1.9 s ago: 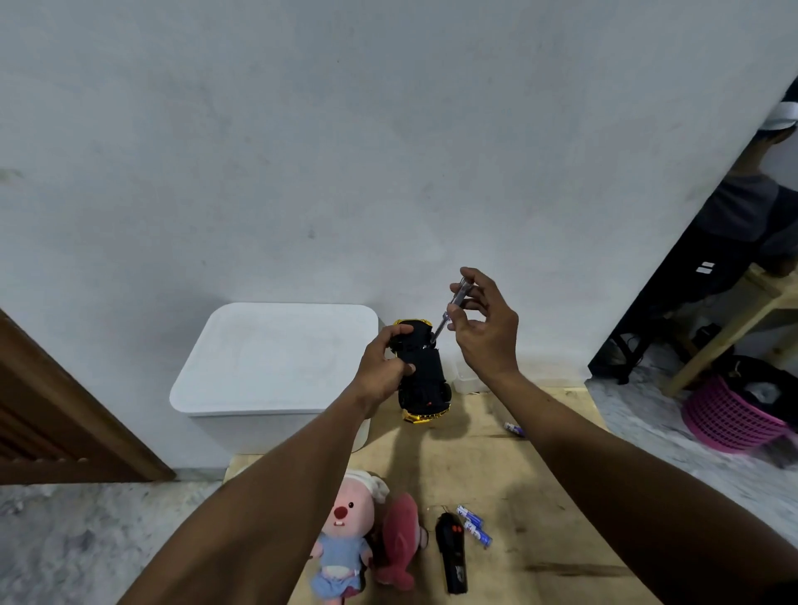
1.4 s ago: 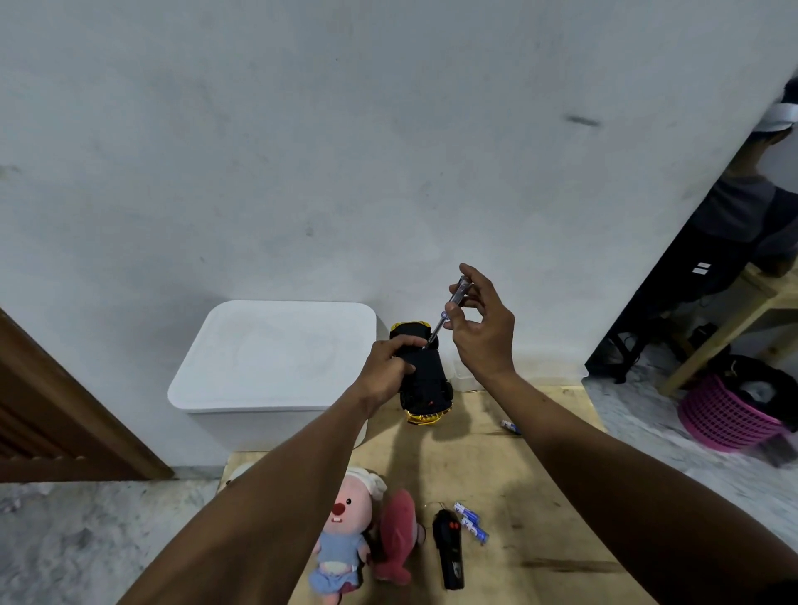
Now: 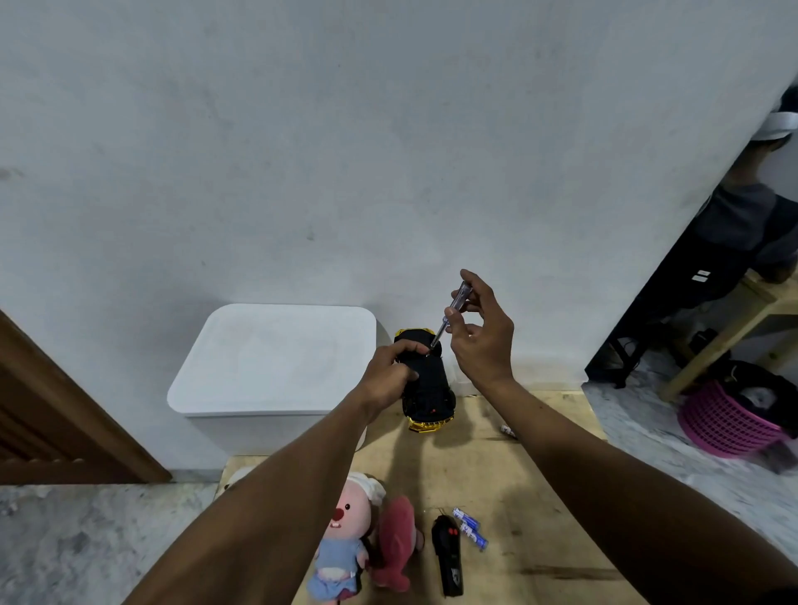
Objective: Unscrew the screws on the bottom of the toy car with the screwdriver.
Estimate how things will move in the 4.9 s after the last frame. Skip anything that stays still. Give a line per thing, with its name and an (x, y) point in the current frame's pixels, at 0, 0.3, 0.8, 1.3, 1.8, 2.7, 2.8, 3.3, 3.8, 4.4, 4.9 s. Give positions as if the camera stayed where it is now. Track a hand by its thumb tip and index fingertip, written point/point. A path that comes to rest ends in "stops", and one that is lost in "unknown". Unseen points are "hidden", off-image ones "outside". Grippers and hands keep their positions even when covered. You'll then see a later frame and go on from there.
black and yellow toy car: (425, 380) (421, 379) (420, 378) (423, 377) (435, 409) (446, 421) (446, 419) (447, 415) (449, 411) (439, 417) (438, 417)
clear-handled screwdriver: (450, 316) (446, 316) (443, 313) (446, 316) (506, 450) (505, 480) (505, 480) (505, 480) (505, 480) (505, 480) (497, 468)
black battery cover: (428, 379) (424, 377) (423, 376) (426, 375) (437, 409) (447, 418) (446, 416) (446, 413) (449, 411) (440, 414) (438, 415)
left hand: (408, 379)/(429, 356) (407, 378)/(426, 355) (406, 377)/(424, 354) (409, 376)/(426, 352) (422, 406)/(428, 368) (430, 416)/(437, 381) (424, 407)/(436, 378) (421, 404)/(438, 373) (426, 404)/(444, 368) (413, 407)/(440, 384) (411, 403)/(439, 393)
right hand: (454, 310)/(467, 273) (443, 309)/(461, 283) (447, 312)/(455, 278) (446, 316)/(461, 272) (501, 443)/(503, 417) (452, 406)/(443, 389) (453, 405)/(441, 389) (441, 396)/(436, 384) (442, 388)/(444, 387) (487, 404)/(478, 401) (490, 476)/(496, 454)

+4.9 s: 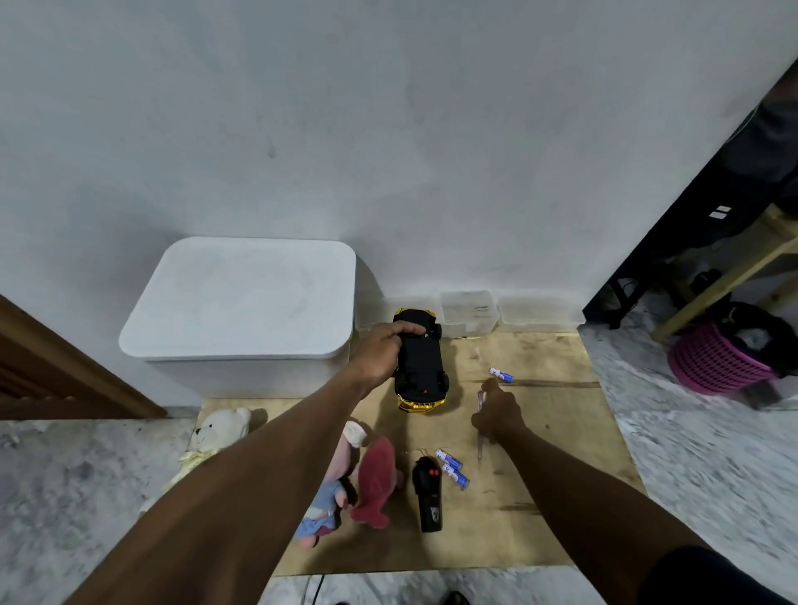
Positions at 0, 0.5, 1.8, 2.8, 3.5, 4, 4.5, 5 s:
black and yellow toy car: (420, 361) (418, 354) (421, 346) (420, 345) (416, 338) stops
clear-handled screwdriver: (481, 412) (480, 352) (457, 266) (453, 268) (445, 264) (445, 270) (443, 270) (435, 270)
black battery cover: (420, 358) (417, 354) (421, 345) (420, 345) (416, 337) stops
left hand: (391, 347)/(422, 335) (389, 340)/(424, 331) (393, 327)/(430, 318) (394, 326)/(430, 316) (388, 321)/(424, 312) stops
right hand: (475, 418)/(482, 396) (481, 344)/(486, 309) (459, 274)/(478, 216) (456, 274)/(476, 215) (447, 272)/(463, 217) (448, 267)/(462, 226) (449, 270)/(455, 226) (442, 267)/(450, 223)

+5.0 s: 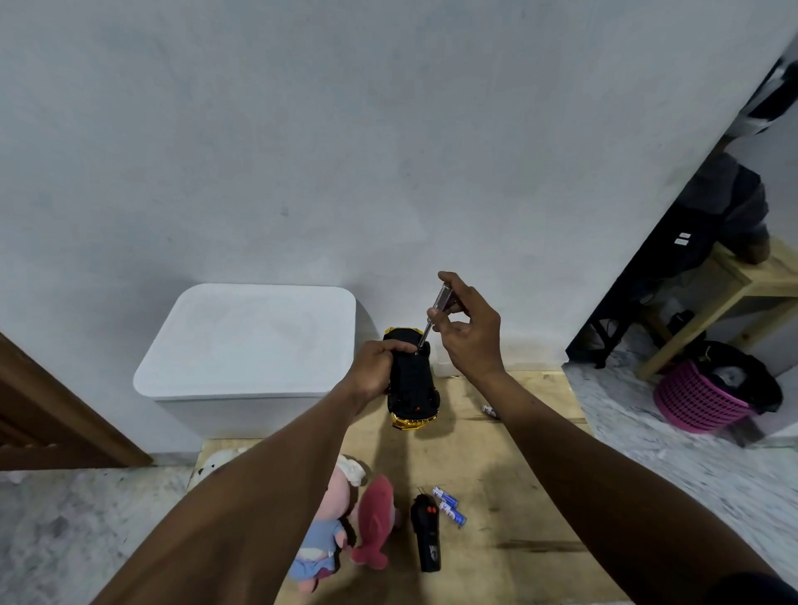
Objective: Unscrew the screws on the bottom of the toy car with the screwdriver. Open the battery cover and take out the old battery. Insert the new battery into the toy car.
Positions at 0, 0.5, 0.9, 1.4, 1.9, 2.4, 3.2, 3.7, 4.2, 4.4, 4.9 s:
black and yellow toy car: (410, 378) (412, 379) (413, 392) (416, 406) (418, 400) (413, 396) (410, 422) (416, 411) (423, 387) stops
clear-handled screwdriver: (434, 316) (434, 312) (468, 398) (485, 449) stops
black battery cover: (411, 375) (413, 376) (415, 389) (419, 398) (419, 392) (420, 386) (491, 461) (497, 458) stops
blue and white AA battery: hidden hidden hidden hidden hidden (403, 383) (410, 412) (416, 399) (423, 376) (423, 379) (428, 374)
blue and white AA battery: hidden hidden hidden hidden hidden hidden (410, 421) (416, 409) (421, 386) stops
blue and white AA battery: hidden hidden hidden hidden hidden hidden (411, 429) (419, 417) (426, 393) stops
left hand: (387, 360)/(417, 353) (388, 364)/(417, 354) (387, 378)/(409, 354) (393, 394)/(410, 366) (396, 390)/(413, 359) (392, 387)/(407, 355) (390, 412)/(404, 383) (395, 403)/(409, 371) (406, 384)/(413, 345) stops
right hand: (436, 312)/(443, 273) (444, 315)/(449, 267) (473, 385)/(473, 359) (457, 413)/(457, 394) (418, 384)/(410, 373) (420, 377)/(419, 374) (493, 446)/(488, 447) (454, 399)/(451, 394) (433, 379)/(434, 370) (431, 380)/(432, 374) (431, 378)/(439, 367)

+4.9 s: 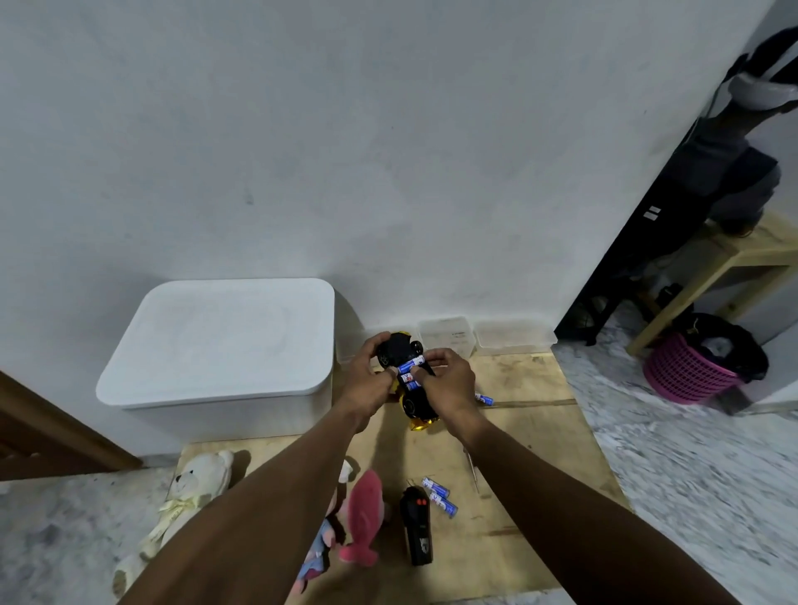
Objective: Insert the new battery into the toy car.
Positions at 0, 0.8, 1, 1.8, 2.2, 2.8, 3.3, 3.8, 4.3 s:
black and yellow toy car: (410, 379) (413, 377) (413, 376) (408, 381) (410, 379) (409, 393) (412, 402) stops
blue and white AA battery: (411, 364) (438, 360) (438, 361) (441, 365) (442, 366) hidden hidden hidden hidden
blue and white AA battery: (408, 377) (408, 376) (418, 371) (413, 376) (408, 374) (409, 385) (409, 394) (407, 397) hidden
blue and white AA battery: (413, 385) (413, 383) (411, 383) (403, 388) (412, 383) (410, 394) (407, 403) stops
left hand: (394, 373)/(394, 335) (392, 368)/(400, 330) (390, 367)/(399, 331) (386, 358)/(396, 331) (390, 363)/(399, 330) (389, 363)/(409, 337) (393, 375)/(415, 344) (385, 372)/(405, 345) (395, 368)/(414, 343)
right hand: (415, 368)/(423, 356) (412, 370)/(418, 362) (405, 371)/(416, 365) (399, 377)/(409, 374) (416, 375)/(416, 364) (419, 384)/(394, 375) (412, 391)/(397, 384) (405, 394)/(389, 388) (403, 394)/(393, 387)

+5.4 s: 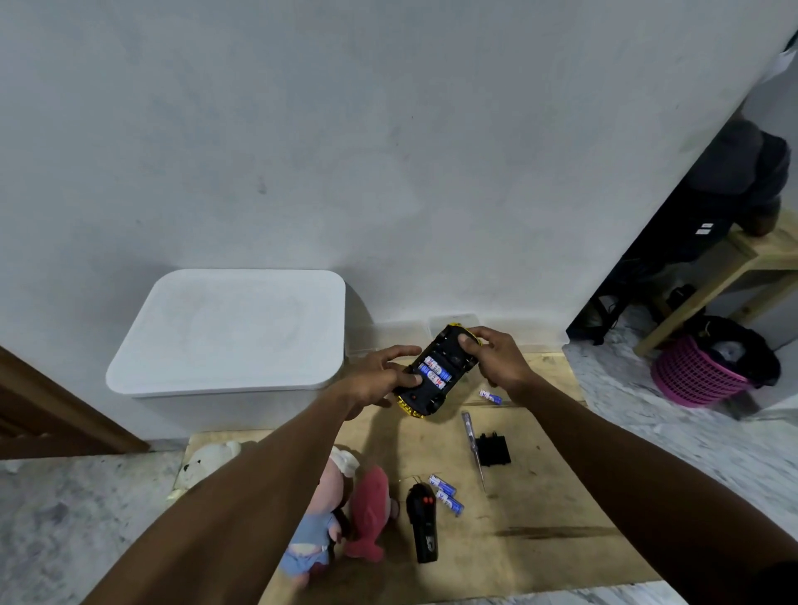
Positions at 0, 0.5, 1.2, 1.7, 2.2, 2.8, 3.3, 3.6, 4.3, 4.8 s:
black and yellow toy car: (436, 371) (433, 381) (424, 379) (426, 380) (423, 387) (423, 381) (422, 366) (427, 364) (439, 375) (431, 363)
left hand: (420, 379)/(423, 351) (419, 384)/(426, 356) (404, 382)/(419, 360) (418, 380)/(428, 355) (413, 386)/(427, 362) (411, 385)/(423, 355) (410, 381)/(418, 352) (416, 382)/(415, 356) (425, 366)/(424, 317) (415, 354)/(412, 314)
right hand: (464, 334)/(459, 336) (436, 369)/(434, 355) (424, 374)/(422, 360) (426, 376)/(431, 363) (421, 377)/(431, 366) (424, 371)/(430, 361) (464, 338)/(459, 342) (440, 336)/(455, 349) (436, 342)/(432, 335) (438, 352)/(448, 347)

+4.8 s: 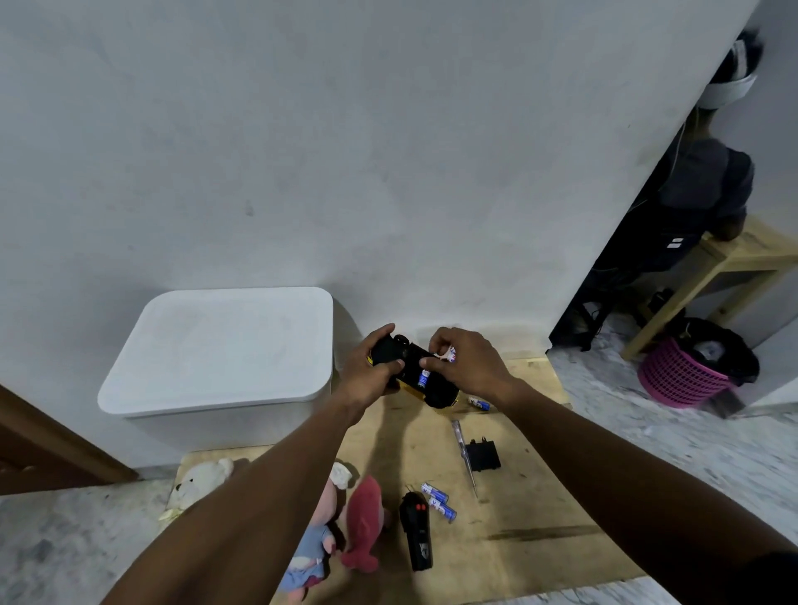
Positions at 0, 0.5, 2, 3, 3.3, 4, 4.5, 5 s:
black and yellow toy car: (416, 371) (411, 368) (408, 364) (407, 361) (405, 365) (404, 407) (411, 437) (412, 437)
blue and white AA battery: (449, 354) (443, 367) (436, 365) (437, 360) (436, 361) hidden hidden hidden
blue and white AA battery: (424, 378) (420, 376) (419, 373) (423, 351) (421, 356) (449, 382) (451, 395) (474, 397)
left hand: (401, 363)/(397, 325) (395, 362)/(387, 324) (393, 359)/(384, 321) (390, 356)/(380, 321) (393, 358)/(385, 327) (391, 378)/(383, 365) (404, 410)/(392, 405) (417, 386)/(411, 358)
right hand: (422, 360)/(433, 355) (419, 361)/(426, 360) (415, 355)/(425, 359) (406, 355)/(428, 350) (406, 363)/(425, 351) (429, 356)/(429, 370) (429, 399)/(435, 404) (473, 392)/(483, 398)

